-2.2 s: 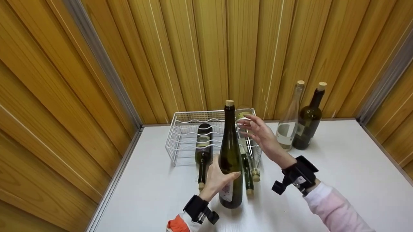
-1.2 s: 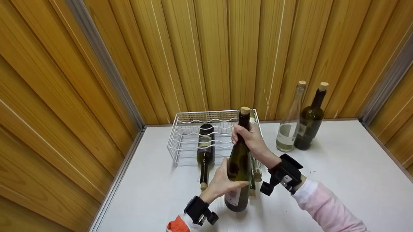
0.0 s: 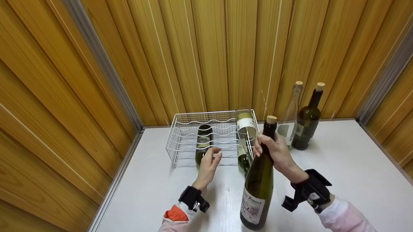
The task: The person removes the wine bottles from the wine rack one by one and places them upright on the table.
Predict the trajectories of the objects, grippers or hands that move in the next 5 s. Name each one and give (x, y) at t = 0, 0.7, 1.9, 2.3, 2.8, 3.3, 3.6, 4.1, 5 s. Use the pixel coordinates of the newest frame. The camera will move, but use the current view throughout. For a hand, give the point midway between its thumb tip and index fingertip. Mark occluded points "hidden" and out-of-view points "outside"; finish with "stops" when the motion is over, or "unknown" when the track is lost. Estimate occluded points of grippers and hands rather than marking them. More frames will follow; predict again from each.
tall tapered dark green wine bottle: (260, 179) (286, 176) (313, 141) (313, 136) (314, 136) (314, 135) (320, 134) stops
left hand: (224, 154) (225, 156) (220, 164) (218, 165) (218, 166) (218, 166) (217, 161) (218, 162) (243, 128)
right hand: (263, 142) (290, 140) (322, 114) (323, 111) (323, 109) (324, 108) (338, 104) (312, 113) (282, 154)

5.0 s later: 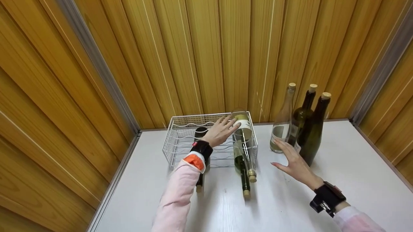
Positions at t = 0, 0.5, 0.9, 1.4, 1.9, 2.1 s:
clear glass wine bottle: (245, 140) (245, 140) (245, 140) (247, 140) (239, 129) (238, 126)
left hand: (238, 130) (249, 129) (251, 133) (247, 135) (234, 129) (233, 128)

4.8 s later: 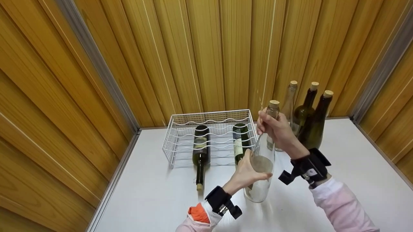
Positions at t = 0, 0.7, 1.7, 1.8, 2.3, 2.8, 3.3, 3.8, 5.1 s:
clear glass wine bottle: (263, 157) (265, 159) (273, 157) (275, 156) (282, 148) (287, 140) (289, 137) stops
left hand: (268, 166) (269, 170) (262, 165) (262, 166) (257, 170) (249, 170) (247, 172) stops
right hand: (265, 119) (264, 126) (271, 127) (274, 126) (282, 121) (290, 114) (294, 112) (293, 111) (292, 105)

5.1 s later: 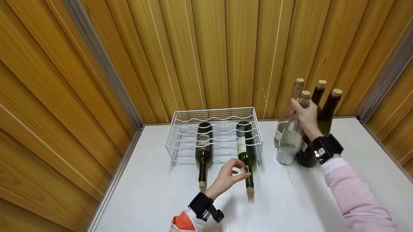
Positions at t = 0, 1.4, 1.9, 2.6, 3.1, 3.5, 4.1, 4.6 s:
left hand: (250, 172) (205, 135) (176, 136) (172, 141) stops
right hand: (298, 104) (263, 143) (257, 169) (254, 173) (250, 175) stops

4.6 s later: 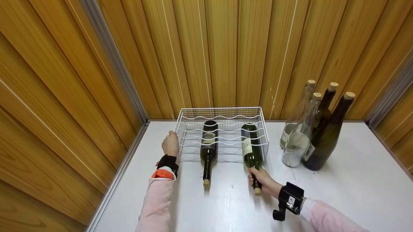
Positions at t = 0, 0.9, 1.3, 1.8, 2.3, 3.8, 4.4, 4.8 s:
green wine bottle with cream and grey label: (252, 155) (254, 159) (254, 159) (259, 163) (259, 166) (262, 167) stops
left hand: (177, 137) (177, 137) (177, 137) (177, 137) (177, 137) (177, 134) (231, 143) (252, 162)
right hand: (253, 173) (257, 178) (259, 179) (267, 185) (271, 189) (285, 180) stops

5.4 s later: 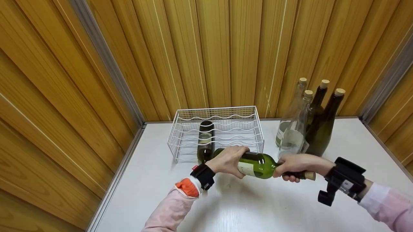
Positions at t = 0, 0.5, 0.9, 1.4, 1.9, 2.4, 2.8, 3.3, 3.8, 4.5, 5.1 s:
green wine bottle with cream and grey label: (258, 165) (257, 170) (256, 169) (254, 160) (251, 149) (254, 148) (260, 152) (266, 154) (280, 156) (315, 156) (328, 155)
left hand: (250, 166) (249, 171) (248, 173) (250, 168) (252, 162) (260, 160) (266, 163) (271, 167) (268, 165) (261, 170) (260, 171)
right hand: (281, 179) (277, 180) (278, 170) (276, 157) (280, 131) (272, 122) (262, 118) (266, 124) (282, 126) (322, 127) (339, 127)

